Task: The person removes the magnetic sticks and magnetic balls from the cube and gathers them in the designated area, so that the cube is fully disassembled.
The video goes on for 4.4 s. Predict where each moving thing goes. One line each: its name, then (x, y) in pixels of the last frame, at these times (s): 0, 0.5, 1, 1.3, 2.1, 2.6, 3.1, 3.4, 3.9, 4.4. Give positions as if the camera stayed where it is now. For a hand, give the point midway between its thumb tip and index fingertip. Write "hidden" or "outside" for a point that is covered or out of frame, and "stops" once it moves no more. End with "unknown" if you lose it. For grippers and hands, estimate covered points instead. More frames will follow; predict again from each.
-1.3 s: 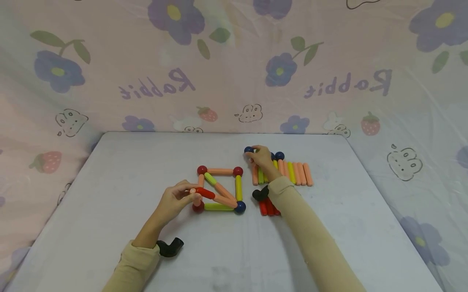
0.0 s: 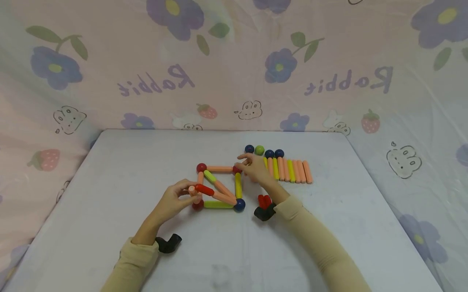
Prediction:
short red magnetic stick: (204, 190) (204, 190) (205, 189) (207, 186) (239, 192) (278, 196) (290, 204) stops
left hand: (202, 195) (200, 205) stops
right hand: (238, 162) (210, 192) (206, 193) (208, 192) (240, 196) (280, 196) (291, 203) (289, 204) (275, 201) (237, 203)

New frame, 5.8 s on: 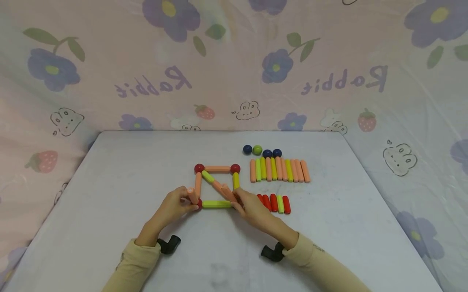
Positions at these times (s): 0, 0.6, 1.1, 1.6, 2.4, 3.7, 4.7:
long peach magnetic stick: (230, 195) (253, 185) (284, 175) (310, 173) stops
long peach magnetic stick: (193, 196) (193, 197) (193, 196) (193, 196) (193, 196) (197, 200) (240, 194)
right hand: (233, 202) (256, 193) (288, 181) (313, 175) (299, 176) (193, 199) (240, 191)

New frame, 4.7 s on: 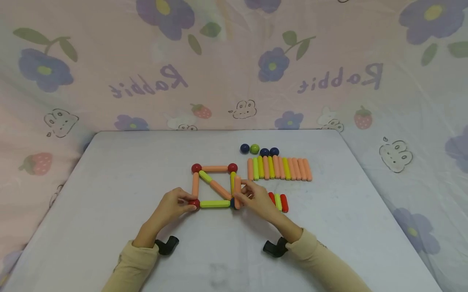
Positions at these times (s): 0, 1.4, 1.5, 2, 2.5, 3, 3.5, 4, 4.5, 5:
long peach magnetic stick: (238, 193) (315, 169) stops
dark blue magnetic ball: (234, 204) (234, 204) (234, 204) (234, 204) (234, 204) (232, 206) (222, 204) (223, 204) (230, 194) (234, 158)
long lime green magnetic stick: (215, 204) (215, 204) (215, 204) (215, 204) (215, 204) (212, 206) (203, 207) stops
long yellow magnetic stick: (233, 184) (233, 184) (233, 184) (233, 184) (233, 184) (231, 187) (222, 185) stops
long peach magnetic stick: (221, 191) (221, 191) (221, 191) (221, 191) (221, 191) (217, 193) (208, 193) stops
short lime green magnetic stick: (205, 177) (205, 177) (205, 177) (205, 177) (205, 177) (202, 179) (194, 179) stops
frame of peach magnetic sticks and red balls: (196, 168) (196, 168) (196, 168) (196, 168) (196, 169) (194, 170) (185, 170) stops
left hand: (197, 205) (197, 205) (197, 206) (196, 205) (197, 206) (194, 208) (185, 209) stops
right hand: (238, 190) (319, 166) (319, 167) (316, 168) (272, 189) (230, 209) (220, 206) (220, 210) (225, 199) (234, 158)

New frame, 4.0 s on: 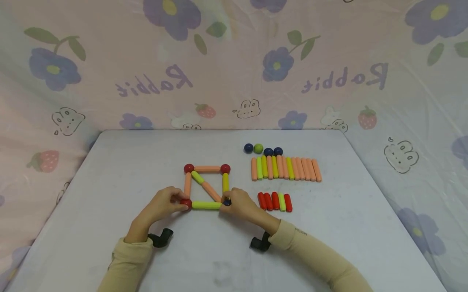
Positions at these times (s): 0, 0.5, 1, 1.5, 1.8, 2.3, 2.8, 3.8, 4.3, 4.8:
dark blue magnetic ball: (227, 203) (234, 193) (238, 157) (239, 148) stops
long lime green magnetic stick: (207, 205) (207, 206) (207, 206) (207, 206) (207, 206) (207, 206) (205, 206) (211, 199) (234, 182) (246, 170)
right hand: (224, 209) (228, 198) (238, 157) (238, 146) (239, 147) (234, 154) (199, 208) (208, 198) (230, 174) (245, 161)

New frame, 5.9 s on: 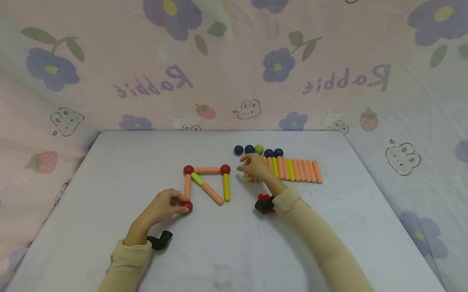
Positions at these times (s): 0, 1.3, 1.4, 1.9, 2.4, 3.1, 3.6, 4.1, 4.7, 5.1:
long yellow magnetic stick: (227, 187) (231, 187) (232, 187) (242, 170) stops
long peach magnetic stick: (213, 194) (213, 194) (213, 194) (213, 194) (213, 194) (213, 194) (210, 192) (212, 192) (227, 185) (237, 173)
right hand: (240, 166) (229, 179) (230, 177) (241, 160) (243, 160) (218, 179) (206, 187) (206, 187) (223, 177) (237, 164)

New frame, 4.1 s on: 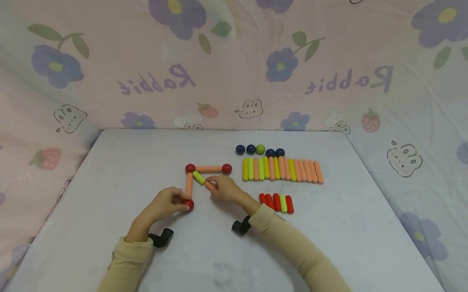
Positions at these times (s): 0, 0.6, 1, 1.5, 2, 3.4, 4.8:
long peach magnetic stick: (214, 191) (228, 184) (239, 171) stops
short lime green magnetic stick: (199, 178) (199, 178) (199, 178) (199, 178) (199, 178) (199, 178) (202, 187)
right hand: (208, 186) (224, 176) (238, 163) (240, 159) (241, 160) (197, 176) (199, 186)

